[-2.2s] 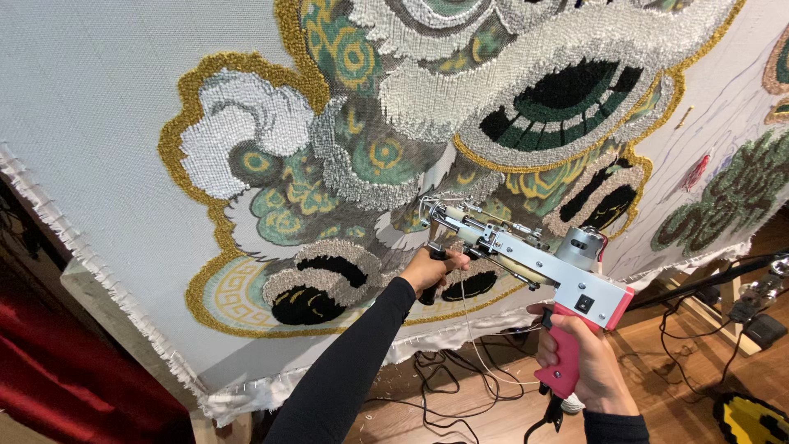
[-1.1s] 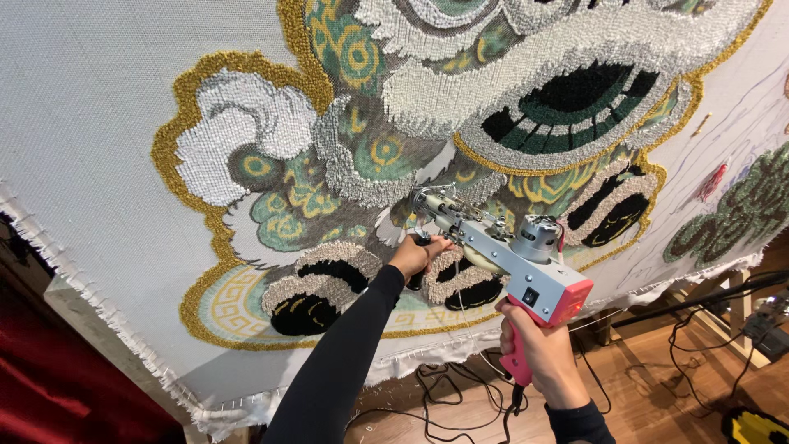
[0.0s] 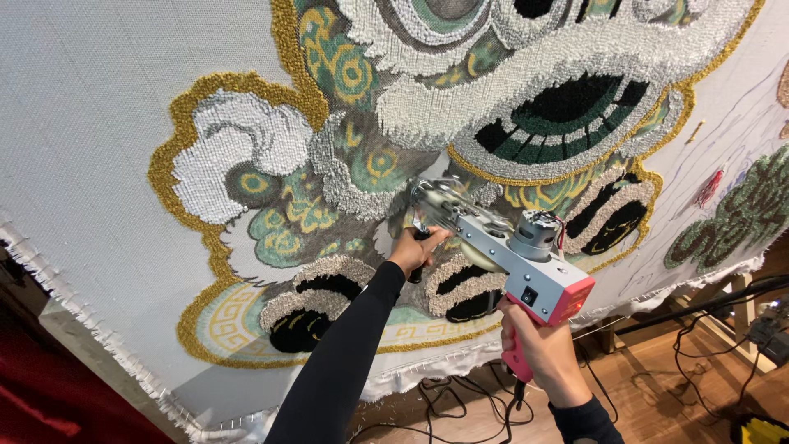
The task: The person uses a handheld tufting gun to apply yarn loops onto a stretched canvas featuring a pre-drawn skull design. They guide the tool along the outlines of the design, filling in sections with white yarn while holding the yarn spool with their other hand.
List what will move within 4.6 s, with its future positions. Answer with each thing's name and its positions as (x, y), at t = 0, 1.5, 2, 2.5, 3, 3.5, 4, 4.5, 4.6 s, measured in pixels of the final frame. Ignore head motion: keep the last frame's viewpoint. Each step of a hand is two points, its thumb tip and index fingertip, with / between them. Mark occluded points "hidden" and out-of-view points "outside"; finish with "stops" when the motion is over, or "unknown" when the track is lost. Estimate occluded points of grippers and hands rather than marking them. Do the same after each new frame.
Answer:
pink and silver tufting gun: (505, 255) (596, 183) (371, 227) (421, 305) (408, 347) (478, 298) (520, 283) (548, 279) (556, 283)
white yarn strand: hidden (480, 385) (616, 376) (562, 368) (465, 353) stops
left hand: (444, 232)/(446, 238) (481, 234)/(489, 234) (327, 287)/(326, 280) (365, 336)/(363, 342) (345, 361)/(338, 359) (396, 331)/(397, 330) (432, 316)/(429, 327) (463, 293)/(453, 308) (470, 287)/(457, 303)
right hand: (509, 306)/(503, 307) (463, 350)/(457, 345) (729, 381)/(744, 398) unknown

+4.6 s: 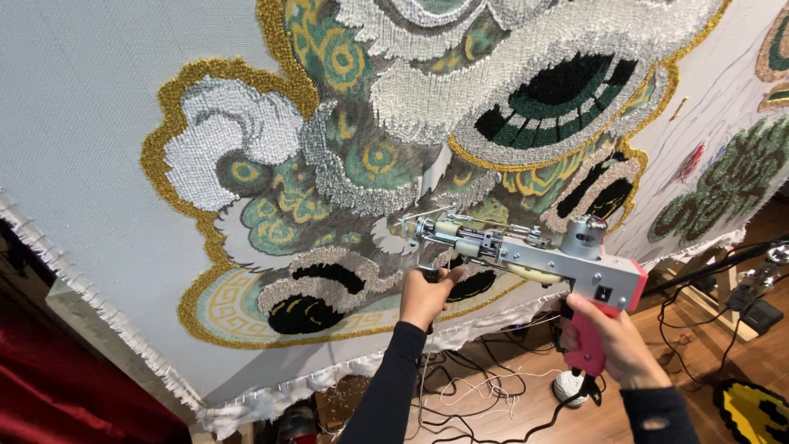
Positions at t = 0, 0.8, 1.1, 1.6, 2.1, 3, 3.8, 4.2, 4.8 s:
pink and silver tufting gun: (545, 261) (560, 268) (558, 269) (545, 271) (539, 266) (498, 249) (492, 247) stops
left hand: (460, 269)/(448, 285) (411, 202)/(422, 205) (447, 258)/(442, 242) (463, 260)/(463, 263) (459, 261)/(457, 268) (429, 245)/(428, 250) (424, 235)/(419, 247) (425, 229)/(423, 234) (429, 223)/(428, 228)
right hand: (574, 301)/(572, 310) (582, 310)/(583, 309) (578, 311)/(576, 310) (560, 310)/(556, 315) (552, 308)/(549, 315) (505, 294)/(497, 298) (487, 289)/(485, 301) stops

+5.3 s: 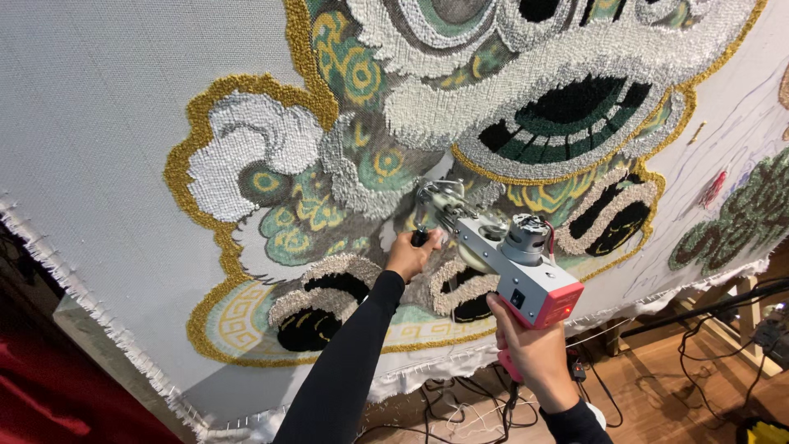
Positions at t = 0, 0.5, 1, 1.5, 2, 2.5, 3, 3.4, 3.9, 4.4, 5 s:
pink and silver tufting gun: (498, 258) (508, 250) (569, 270) (579, 288) (559, 283) (531, 266) (512, 259) (515, 257) (517, 246) (547, 253) (592, 281)
left hand: (438, 235)/(437, 245) (447, 226)/(446, 229) (483, 245)/(486, 253) (486, 266)/(488, 271) (470, 275)/(470, 281) (457, 260)/(457, 265) (446, 247)/(445, 248) (447, 240)/(445, 243) (447, 229)/(446, 234) (477, 240)/(476, 238) (498, 258)/(497, 258)
right hand: (491, 303)/(494, 308) (503, 295)/(503, 299) (577, 320)/(562, 315) (592, 341)/(581, 339) (569, 334)/(565, 337) (538, 314)/(530, 314) (509, 302)/(506, 314) (513, 299)/(509, 312) (514, 288)/(513, 300) (556, 305)/(545, 303) (605, 336)/(597, 338)

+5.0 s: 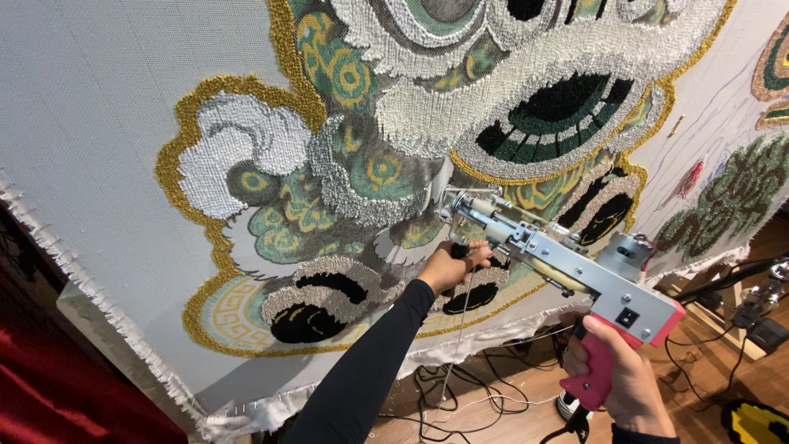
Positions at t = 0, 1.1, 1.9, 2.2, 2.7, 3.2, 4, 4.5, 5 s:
pink and silver tufting gun: (577, 270) (536, 265) (503, 249) (502, 248) (506, 239) (526, 240) (568, 274) (554, 275) (546, 267)
left hand: (486, 250)/(486, 250) (457, 260)/(457, 268) (434, 234)/(431, 241) (434, 232)/(431, 239) (438, 223)/(433, 235) (458, 228)/(455, 218) (483, 256)/(483, 257) (471, 267)/(473, 271) (464, 268)/(462, 271)
right hand: (589, 323)/(581, 326) (542, 311)/(526, 316) (499, 293)/(495, 304) (499, 290)/(494, 300) (505, 282)/(502, 294) (527, 286)/(519, 288) (581, 325)/(576, 330) (562, 326)/(543, 328) (554, 316)/(533, 319)

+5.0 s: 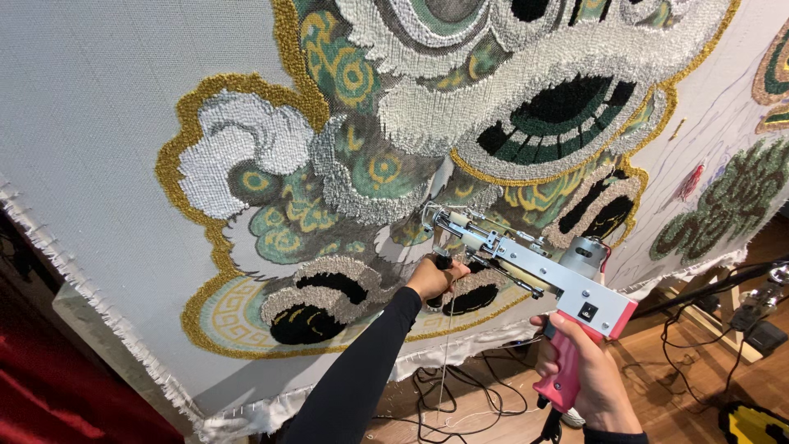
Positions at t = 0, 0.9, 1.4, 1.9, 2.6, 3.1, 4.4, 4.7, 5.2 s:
pink and silver tufting gun: (547, 270) (510, 252) (510, 247) (517, 234) (551, 243) (595, 255) (542, 258) (517, 251) (512, 247)
left hand: (465, 270)/(463, 274) (438, 237)/(437, 241) (440, 230)/(438, 236) (445, 217)/(441, 230) (477, 229)/(475, 220) (505, 242)/(502, 243) (467, 262)/(466, 267) (456, 246)/(454, 252) (444, 231)/(444, 242)
right hand: (556, 320)/(535, 323) (506, 295)/(502, 306) (508, 288)/(505, 299) (516, 276)/(511, 289) (559, 294)/(550, 294) (607, 311)/(586, 306) (555, 306)/(539, 310) (521, 298)/(514, 302) (511, 289)/(506, 301)

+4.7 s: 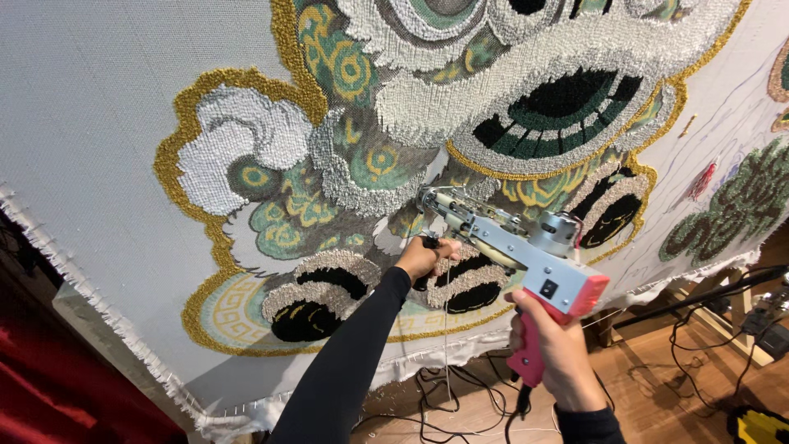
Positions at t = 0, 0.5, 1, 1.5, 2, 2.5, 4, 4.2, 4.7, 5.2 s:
pink and silver tufting gun: (518, 249) (513, 245) (515, 240) (521, 228) (552, 238) (605, 252) (565, 245) (525, 236) (440, 282) (435, 297)
white yarn strand: (445, 327) (445, 327) (445, 327) (445, 327) (445, 327) (445, 327) (492, 374) (534, 339) (712, 330) (776, 39)
left hand: (457, 244)/(455, 249) (445, 228)/(445, 239) (447, 223)/(449, 232) (452, 210)/(453, 220) (474, 226)/(475, 213) (508, 244)/(511, 234) (479, 284)/(483, 302) (446, 285)/(446, 296) (390, 326)/(390, 337) (383, 337)/(385, 345)
right hand: (520, 296)/(513, 300) (510, 287)/(505, 299) (512, 283)/(506, 296) (519, 271)/(511, 285) (555, 288)/(542, 288) (620, 305)/(610, 305) (485, 378)/(481, 361) (573, 367)/(581, 361) (750, 249)/(756, 241) outside

